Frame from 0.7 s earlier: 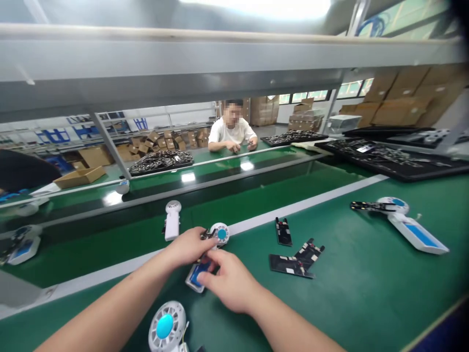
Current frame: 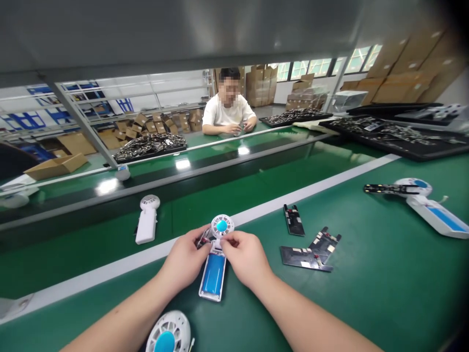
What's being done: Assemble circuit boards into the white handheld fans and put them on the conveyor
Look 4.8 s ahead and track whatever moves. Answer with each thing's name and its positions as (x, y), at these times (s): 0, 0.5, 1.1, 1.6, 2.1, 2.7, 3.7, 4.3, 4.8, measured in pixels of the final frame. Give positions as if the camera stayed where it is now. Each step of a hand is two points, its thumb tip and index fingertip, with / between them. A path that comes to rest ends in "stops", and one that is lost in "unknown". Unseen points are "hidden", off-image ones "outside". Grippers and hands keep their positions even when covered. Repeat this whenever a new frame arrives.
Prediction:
white handheld fan with circuit board: (216, 257) (217, 261) (222, 262) (223, 262) (222, 263) (219, 264) (156, 219) stops
white handheld fan with circuit board: (169, 335) (169, 335) (169, 335) (169, 335) (169, 335) (169, 335) outside (199, 303) (204, 301)
left hand: (211, 243)/(213, 225) (213, 248)/(217, 244) (218, 255)/(228, 244) (216, 256)/(228, 241) (215, 256)/(229, 243) (216, 258)/(229, 250) outside (192, 284)/(192, 269) (199, 282)/(196, 264)
right hand: (225, 240)/(219, 244) (222, 248)/(221, 254) (224, 248)/(222, 254) (225, 248)/(223, 253) (224, 247)/(222, 257) (221, 248)/(220, 258) outside (206, 278)/(201, 286) (207, 286)/(200, 292)

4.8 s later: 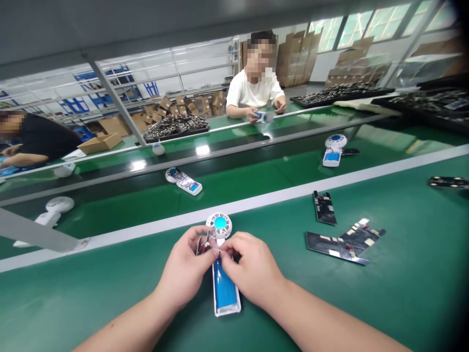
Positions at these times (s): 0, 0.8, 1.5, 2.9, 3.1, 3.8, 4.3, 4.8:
white handheld fan with circuit board: (224, 264) (228, 270) (231, 272) (229, 268) (227, 269) (228, 271) (226, 272) (223, 271)
left hand: (219, 248)/(216, 233) (218, 255)/(225, 251) (217, 258)/(229, 249) (217, 256)/(226, 249) (213, 254)/(222, 247) (218, 258)/(229, 249) (217, 254)/(232, 251) (215, 261)/(233, 257)
right hand: (226, 253)/(220, 256) (231, 258)/(233, 267) (231, 257)/(232, 266) (231, 253)/(230, 265) (231, 254)/(229, 265) (233, 254)/(232, 266) (229, 256)/(233, 261) (229, 254)/(231, 253)

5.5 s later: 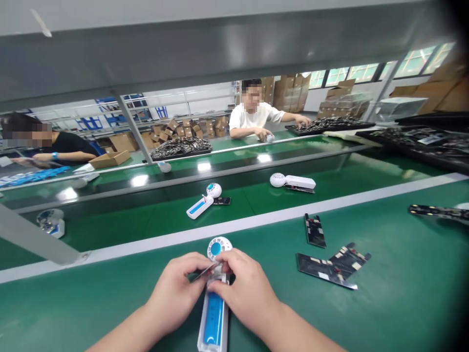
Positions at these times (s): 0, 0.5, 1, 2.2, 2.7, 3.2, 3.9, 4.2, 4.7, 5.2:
white handheld fan with circuit board: (215, 293) (218, 295) (192, 283) (24, 231) (24, 231) (24, 231) hidden hidden hidden hidden
white handheld fan with circuit board: (204, 200) (204, 200) (204, 200) hidden hidden (235, 273) (225, 273) (228, 272) stops
left hand: (212, 275)/(221, 277) (204, 283)/(225, 287) (175, 257)/(182, 249) (228, 283)/(226, 279) (226, 274)/(228, 261) (215, 269)/(212, 273) (220, 253)/(223, 263) (227, 262)/(237, 256) (222, 264)/(237, 253) (222, 266)/(239, 253)
right hand: (216, 284)/(214, 264) (214, 284)/(216, 284) (212, 283)/(216, 251) unknown

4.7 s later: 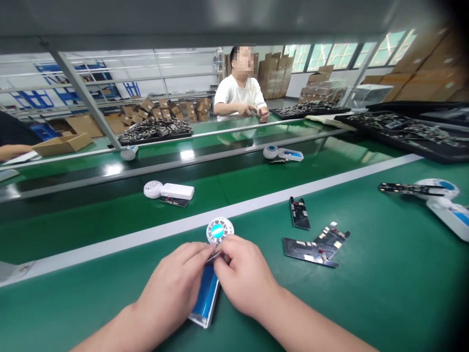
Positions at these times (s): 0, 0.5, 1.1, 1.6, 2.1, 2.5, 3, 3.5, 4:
white handheld fan with circuit board: (210, 272) (211, 272) (210, 274) (210, 274) (210, 278) (209, 277) (209, 279) (207, 280) (204, 282)
left hand: (203, 262)/(220, 247) (204, 263)/(223, 247) (205, 256)/(219, 246) (206, 258)/(220, 246) (203, 260)/(222, 250) (204, 259)/(222, 251) (203, 261)/(221, 250) (202, 263)/(221, 251) (199, 271)/(218, 260)
right hand: (222, 258)/(229, 268) (220, 256)/(222, 268) (219, 255)/(222, 270) (218, 252)/(216, 264) (214, 258)/(216, 269) (211, 258)/(216, 272) (211, 257)/(217, 272) (208, 261)/(215, 276) (206, 262)/(220, 279)

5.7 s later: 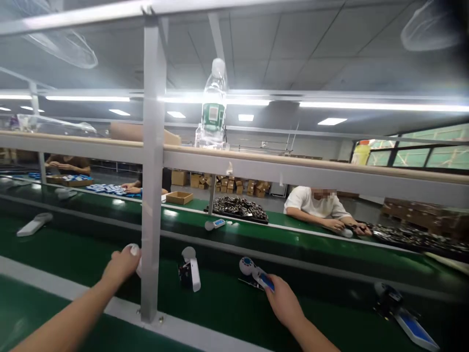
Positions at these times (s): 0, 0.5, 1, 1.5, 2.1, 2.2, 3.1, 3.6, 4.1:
white handheld fan with circuit board: (256, 274) (241, 272) outside outside outside outside outside outside outside
right hand: (266, 286)/(266, 277) (242, 268)/(244, 267) (288, 322)/(287, 332) outside outside outside outside outside outside

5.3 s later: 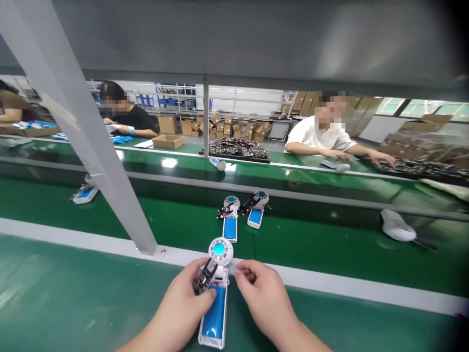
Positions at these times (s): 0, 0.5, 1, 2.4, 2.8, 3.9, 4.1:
white handheld fan with circuit board: (216, 292) (218, 294) (205, 305) (200, 304) (220, 206) stops
white handheld fan with circuit board: (257, 208) (257, 208) (257, 208) (257, 208) (257, 208) (168, 203) (206, 234)
white handheld fan with circuit board: (397, 226) (397, 226) (397, 226) (397, 226) (397, 226) (440, 293) outside
left hand: (211, 292)/(215, 261) (211, 284)/(216, 263) (209, 283)/(220, 275) (213, 294)/(223, 284) (218, 199)/(210, 194) (189, 211)/(183, 206) (205, 242)/(199, 238)
right hand: (235, 274)/(229, 275) (230, 273)/(223, 277) (223, 283)/(220, 297) (226, 284)/(218, 290) (287, 223)/(290, 220) unknown

